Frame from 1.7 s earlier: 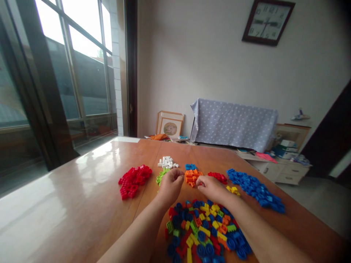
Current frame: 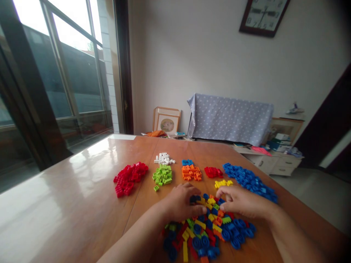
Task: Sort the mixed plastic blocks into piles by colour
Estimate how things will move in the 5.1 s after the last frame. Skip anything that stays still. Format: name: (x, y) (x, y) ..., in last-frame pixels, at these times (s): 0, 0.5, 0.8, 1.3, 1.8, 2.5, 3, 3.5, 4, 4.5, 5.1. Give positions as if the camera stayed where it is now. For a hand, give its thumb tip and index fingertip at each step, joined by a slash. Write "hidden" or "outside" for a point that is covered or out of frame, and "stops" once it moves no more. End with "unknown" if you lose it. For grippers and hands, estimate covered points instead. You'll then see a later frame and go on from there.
heap of mixed plastic blocks: (206, 226) (206, 226) (206, 226) (206, 226) (206, 226) (206, 226) (201, 225) (195, 224) (191, 224) (197, 213) (199, 209)
small orange block: (212, 197) (213, 196) (209, 190) (193, 181) (191, 178) hidden hidden hidden hidden hidden hidden
left hand: (207, 212)/(204, 196) (197, 203)/(197, 199) (197, 203)/(197, 199) (196, 203)/(197, 200) (198, 203)/(197, 199) (198, 202)/(196, 196) (198, 197)/(197, 197) (194, 189)/(195, 188) (192, 182)/(192, 187) (191, 177)/(192, 187) (184, 171)/(192, 183)
right hand: (223, 208)/(218, 201) (217, 195)/(214, 194) (213, 192)/(211, 192) (198, 182)/(198, 183) (196, 180)/(196, 181) (222, 191)/(217, 188) (222, 235)/(214, 197) (204, 220)/(198, 190) (212, 259)/(197, 205) outside/(167, 234) (174, 262)/(165, 238)

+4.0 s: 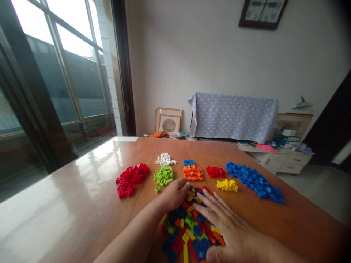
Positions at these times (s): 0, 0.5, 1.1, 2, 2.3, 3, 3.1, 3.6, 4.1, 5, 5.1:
heap of mixed plastic blocks: (192, 225) (198, 214) (200, 209) (210, 217) stops
small yellow block: hidden hidden hidden hidden hidden hidden hidden hidden hidden (211, 188) (217, 183)
left hand: (192, 182)/(193, 188) (190, 177)/(192, 187) (184, 171)/(193, 183) (189, 175)/(192, 182) (199, 192)/(199, 192) (192, 192)/(198, 189) (190, 191)/(196, 189) (192, 201)/(199, 197) (198, 197)/(202, 193) (204, 200)/(207, 197) (205, 199)/(207, 196)
right hand: (213, 261)/(197, 206) outside/(167, 235) outside/(165, 239) (221, 188)/(224, 193) (223, 199)/(225, 203) (226, 202)/(224, 203) (224, 201)/(222, 202) (223, 199)/(221, 202) (218, 194)/(215, 196) (215, 191)/(213, 192) (220, 186)/(219, 186)

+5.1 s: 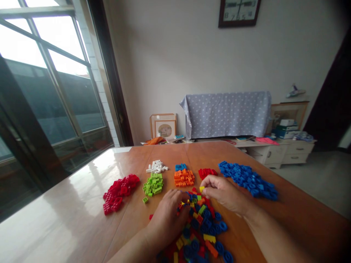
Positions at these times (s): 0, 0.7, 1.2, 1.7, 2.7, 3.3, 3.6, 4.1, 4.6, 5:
small yellow block: (202, 188) (220, 195) (218, 195) hidden hidden hidden hidden hidden hidden hidden
small yellow block: hidden hidden hidden hidden (195, 199) (223, 198) (222, 198) (225, 194) hidden hidden
left hand: (187, 207)/(190, 204) (181, 200)/(184, 200) (182, 202)/(183, 194) (184, 207)/(188, 200) (188, 207)/(194, 201) (185, 202)/(189, 205) (183, 202)/(188, 199) (183, 202)/(188, 200) (189, 212)/(199, 211) (190, 213)/(196, 209)
right hand: (205, 191)/(204, 192) (225, 191)/(222, 193) (219, 193)/(219, 195) (204, 202)/(203, 203) (195, 200)/(196, 201) (228, 197)/(229, 196) (224, 195)/(225, 198) (225, 189)/(226, 194) (218, 194)/(216, 197) (207, 199)/(204, 200)

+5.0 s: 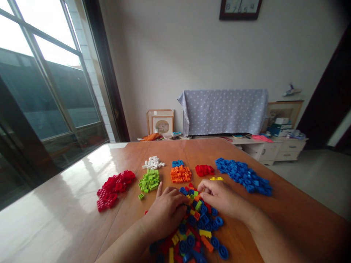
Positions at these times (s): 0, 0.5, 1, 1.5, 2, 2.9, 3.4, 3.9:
small yellow block: (196, 194) (209, 194) (225, 196) (225, 192) (224, 190) hidden hidden hidden
left hand: (186, 209)/(193, 205) (188, 211)/(194, 201) (185, 204)/(188, 202) (183, 201)/(187, 201) (183, 199)/(185, 199) (176, 203)/(180, 201) (185, 202)/(187, 200) (184, 202)/(188, 193)
right hand: (203, 195)/(201, 196) (212, 197)/(210, 196) (231, 196)/(228, 192) (230, 195)/(232, 199) (229, 194)/(232, 200) (199, 199)/(193, 198) (188, 202)/(187, 201) unknown

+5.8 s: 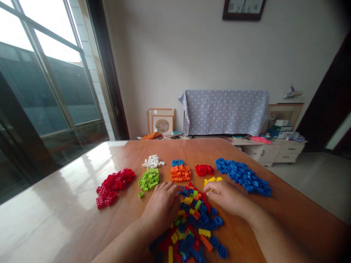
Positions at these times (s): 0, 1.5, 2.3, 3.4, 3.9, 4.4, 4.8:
small yellow block: (188, 200) (188, 200) (187, 200) (212, 195) (212, 196) (211, 191) (211, 188)
left hand: (180, 197)/(185, 194) (178, 203)/(182, 202) stops
right hand: (209, 194)/(206, 197) (196, 202)/(192, 200) (194, 201)/(192, 204) (217, 197)/(220, 200) (219, 199)/(216, 196) unknown

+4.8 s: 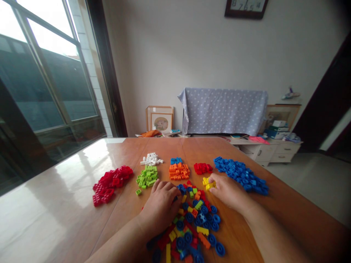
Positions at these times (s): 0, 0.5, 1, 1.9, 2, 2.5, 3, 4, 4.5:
long yellow block: hidden hidden hidden (188, 191) (198, 183) (215, 187) stops
left hand: (181, 199)/(182, 201) (179, 199)/(182, 201) (174, 204)/(182, 201) (175, 199)/(177, 201) (175, 198)/(177, 200) (176, 197)/(179, 198) (177, 198)/(180, 200) (177, 198)/(180, 198) (183, 202)/(184, 201)
right hand: (212, 189)/(211, 185) (209, 188)/(210, 188) (192, 197)/(184, 198) (196, 190)/(194, 192) (204, 184)/(203, 186) (221, 188)/(221, 189) (221, 190)/(222, 189) (222, 187)/(224, 188) (189, 202)/(189, 202)

